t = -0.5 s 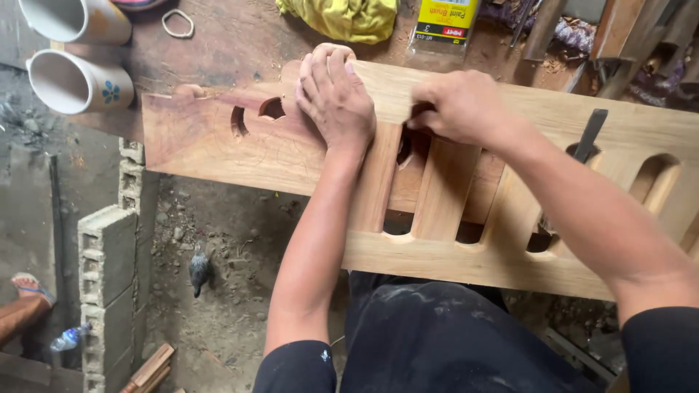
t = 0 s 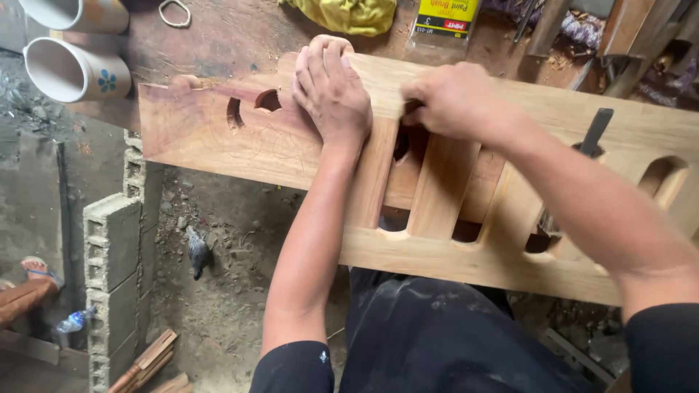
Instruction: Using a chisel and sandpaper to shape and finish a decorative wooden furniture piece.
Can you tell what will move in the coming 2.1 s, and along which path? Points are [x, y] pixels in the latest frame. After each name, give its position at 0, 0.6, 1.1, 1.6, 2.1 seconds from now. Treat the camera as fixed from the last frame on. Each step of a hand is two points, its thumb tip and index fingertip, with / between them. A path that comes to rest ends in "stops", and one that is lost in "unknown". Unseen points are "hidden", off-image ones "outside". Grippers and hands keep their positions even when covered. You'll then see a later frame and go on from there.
dark reddish-brown sandpaper piece: [412, 108] [418, 104] [408, 106] [404, 110] [438, 95]
right hand: [401, 117]/[415, 102] [418, 121]/[424, 104] [407, 118]/[419, 107] [417, 114]/[420, 104] [422, 110]/[428, 94]

